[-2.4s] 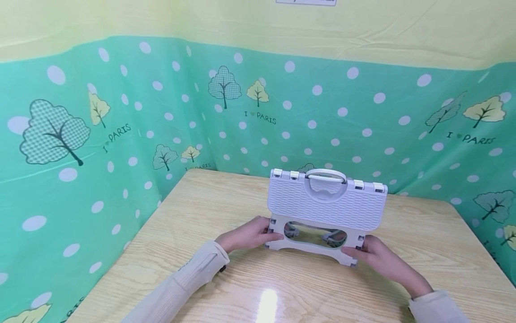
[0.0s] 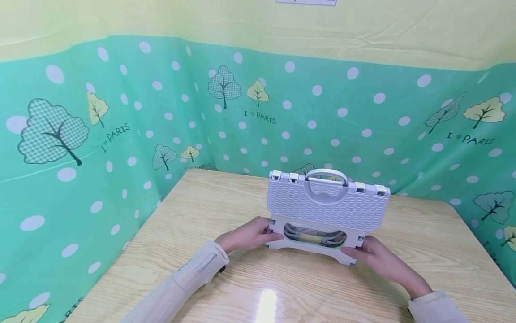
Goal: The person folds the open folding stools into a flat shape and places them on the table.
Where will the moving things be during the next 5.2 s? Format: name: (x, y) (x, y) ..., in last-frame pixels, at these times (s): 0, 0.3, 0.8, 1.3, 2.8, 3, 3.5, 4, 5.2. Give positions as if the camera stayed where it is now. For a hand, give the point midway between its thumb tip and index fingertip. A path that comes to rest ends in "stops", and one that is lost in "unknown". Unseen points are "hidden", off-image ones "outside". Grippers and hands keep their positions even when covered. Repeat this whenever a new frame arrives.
left hand: (284, 234) (284, 236) (284, 236) (281, 240) (279, 224) (279, 224) (278, 225) (278, 226) (275, 234)
right hand: (338, 242) (339, 242) (340, 243) (344, 248) (350, 237) (349, 238) (349, 239) stops

